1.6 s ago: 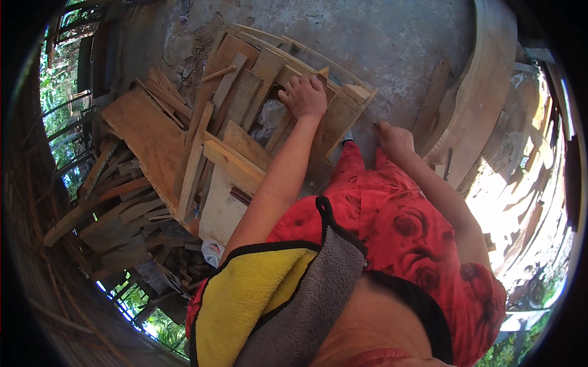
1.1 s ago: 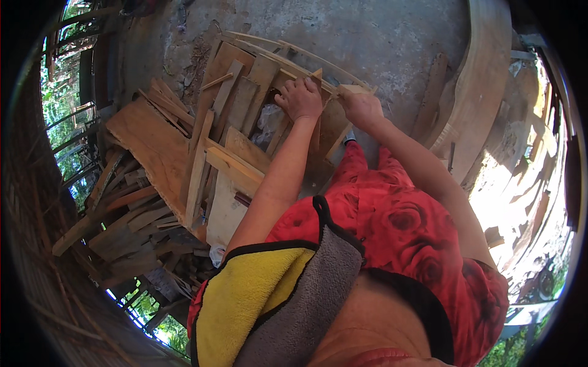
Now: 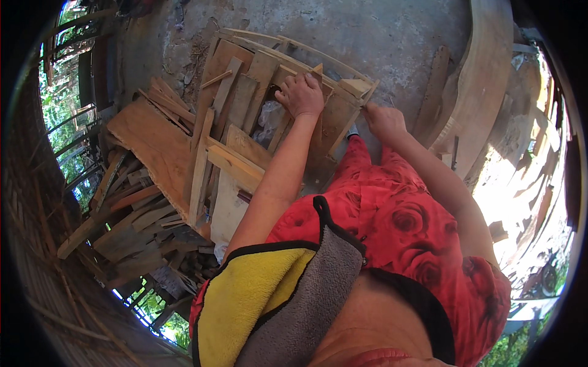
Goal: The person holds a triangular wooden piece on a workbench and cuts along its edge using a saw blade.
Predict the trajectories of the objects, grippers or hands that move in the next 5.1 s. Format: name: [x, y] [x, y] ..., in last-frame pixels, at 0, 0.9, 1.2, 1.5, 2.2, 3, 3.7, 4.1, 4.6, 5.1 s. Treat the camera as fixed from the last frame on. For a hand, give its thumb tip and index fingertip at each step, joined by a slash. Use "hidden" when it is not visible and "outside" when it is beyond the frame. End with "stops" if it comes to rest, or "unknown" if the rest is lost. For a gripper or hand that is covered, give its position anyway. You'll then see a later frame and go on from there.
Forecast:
thin metal saw blade: [340, 94] [317, 77] [353, 104] [311, 73] [313, 78] [308, 71] [311, 73] [399, 130] [448, 140] [460, 133]
triangular wooden piece: [318, 99] [320, 99] [318, 100] [321, 98] [320, 99] [320, 98] [321, 99] [319, 97] [315, 101] [306, 100]
left hand: [308, 76]/[302, 77] [309, 75]/[304, 77] [308, 77]/[302, 78] [310, 76]/[304, 76] [310, 75]/[303, 75] [309, 75]/[303, 76] [310, 75]/[303, 75] [309, 75]/[303, 77] [319, 79]/[300, 70] [320, 93]/[301, 67]
right hand: [364, 112]/[371, 112] [341, 92]/[347, 92] [374, 124]/[381, 124] [340, 91]/[346, 91] [347, 95]/[350, 94] [339, 90]/[342, 89] [340, 90]/[344, 88] [413, 149]/[419, 149] [449, 164]/[450, 165] [459, 157]/[458, 160]

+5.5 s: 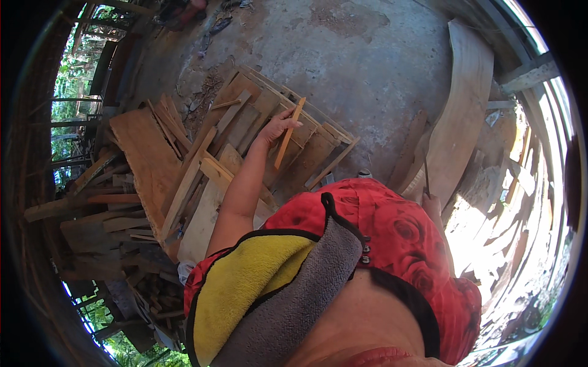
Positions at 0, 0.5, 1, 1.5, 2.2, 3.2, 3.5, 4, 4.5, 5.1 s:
thin metal saw blade: [426, 172] [426, 175] [376, 115] [308, 108] [309, 114] [306, 114] [331, 136] [335, 140] [315, 122] [306, 115]
triangular wooden piece: [289, 132] [294, 135] [302, 133] [308, 129] stops
left hand: [299, 124]/[299, 109] [302, 129]/[297, 109] [311, 124]/[295, 107] [298, 111]/[294, 115] stops
right hand: [424, 193]/[424, 197] [424, 196]/[423, 201] [389, 148]/[393, 152] [326, 127]/[335, 129] [326, 131]/[334, 132] [327, 132]/[333, 134] [347, 151]/[355, 154] [351, 155]/[359, 157] [333, 136]/[340, 139] [328, 132]/[333, 133]

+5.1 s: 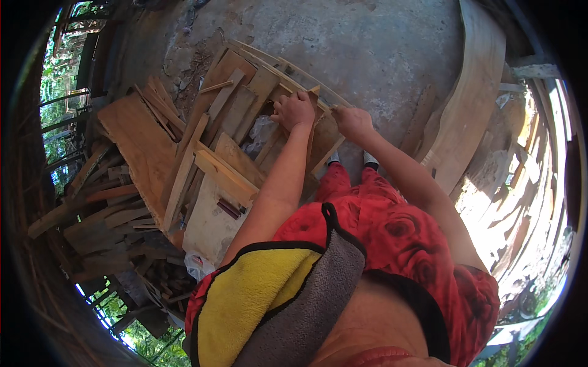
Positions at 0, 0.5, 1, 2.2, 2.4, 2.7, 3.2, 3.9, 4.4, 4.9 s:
thin metal saw blade: [311, 97] [313, 95] [339, 120] [340, 120] [309, 91] [345, 125] [311, 98] [328, 112] [303, 89] [318, 99]
right hand: [337, 116]/[342, 117] [337, 115]/[344, 117] [360, 141]/[365, 141] [359, 139]/[364, 140] [333, 112]/[337, 111] [362, 143]/[367, 144] [335, 117]/[341, 118] [348, 129]/[352, 131] [327, 109]/[333, 110] [342, 120]/[345, 120]

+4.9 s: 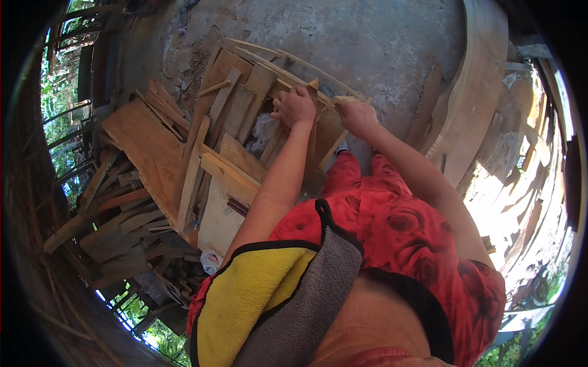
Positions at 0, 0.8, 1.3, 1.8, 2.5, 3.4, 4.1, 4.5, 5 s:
thin metal saw blade: [316, 94] [316, 89] [314, 85] [308, 79] [317, 83] [323, 86] [307, 72] [282, 64] [292, 66]
triangular wooden piece: [313, 110] [297, 121] stops
yellow and grey towel: [274, 297] [279, 311] [291, 313] outside outside outside outside [222, 288] [266, 295]
left hand: [298, 89]/[294, 93] [243, 329]/[289, 292] [275, 316]/[297, 301] outside outside outside outside outside/[224, 366] [240, 366]/[238, 355]
right hand: [343, 113]/[346, 113] [339, 103]/[341, 102] [338, 101]/[342, 100] [337, 100]/[342, 98] [336, 101]/[342, 99] [337, 101]/[343, 99] [341, 97]/[351, 95] [338, 93]/[349, 92] [348, 95]/[359, 95]

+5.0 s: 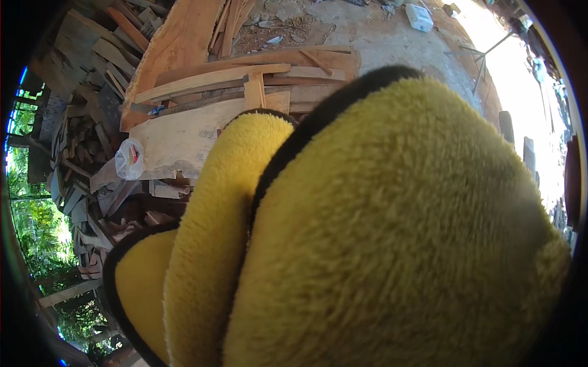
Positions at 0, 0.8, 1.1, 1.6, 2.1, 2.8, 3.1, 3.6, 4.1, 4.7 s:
thin metal saw blade: [374, 118] [378, 132] [378, 132] [377, 128] [377, 134] [375, 146] [375, 143] stops
yellow and grey towel: [349, 239] [361, 271] [382, 265] [375, 260] [262, 246] [242, 249] [334, 163] [307, 120] [338, 117] [218, 337]
left hand: [246, 321]/[280, 299] [216, 319]/[228, 294] [187, 319]/[190, 297] [151, 321]/[146, 303] [209, 276]/[210, 247] [315, 327]/[324, 323] [343, 128]/[367, 103] [314, 96]/[320, 87] [334, 77]/[338, 84] [271, 354]/outside
right hand: [381, 169]/[383, 175] [376, 163]/[379, 167] [374, 162]/[377, 165] [375, 161]/[378, 164] [375, 166]/[377, 169] [371, 163]/[373, 168] stops

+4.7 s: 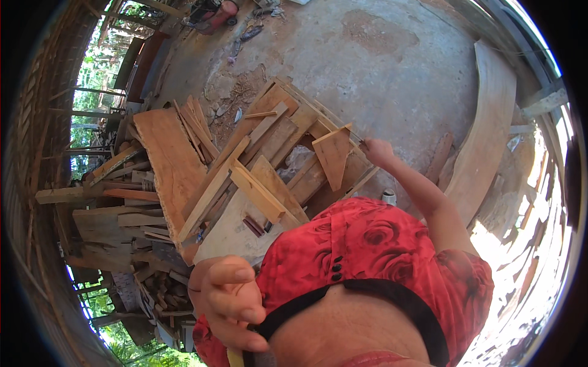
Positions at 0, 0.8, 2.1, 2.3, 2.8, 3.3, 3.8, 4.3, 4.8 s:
thin metal saw blade: [347, 129] [347, 130] [346, 129] [362, 145] [350, 131] [350, 132] [369, 150] [371, 160] [356, 144]
triangular wooden piece: [333, 153] [333, 156] [342, 152] [341, 153] [343, 152] [343, 152] [343, 150] stops
yellow and grey towel: [248, 358] [319, 305] stops
left hand: [252, 355]/[243, 364] [334, 147]/[327, 136] [339, 131]/[336, 134] stops
right hand: [362, 147]/[367, 148] [358, 146]/[365, 147] [358, 145]/[367, 149] [376, 165]/[384, 168] [364, 149]/[372, 151] [364, 150]/[373, 154] [383, 171]/[392, 173] [384, 176]/[390, 178] [371, 160]/[377, 162]

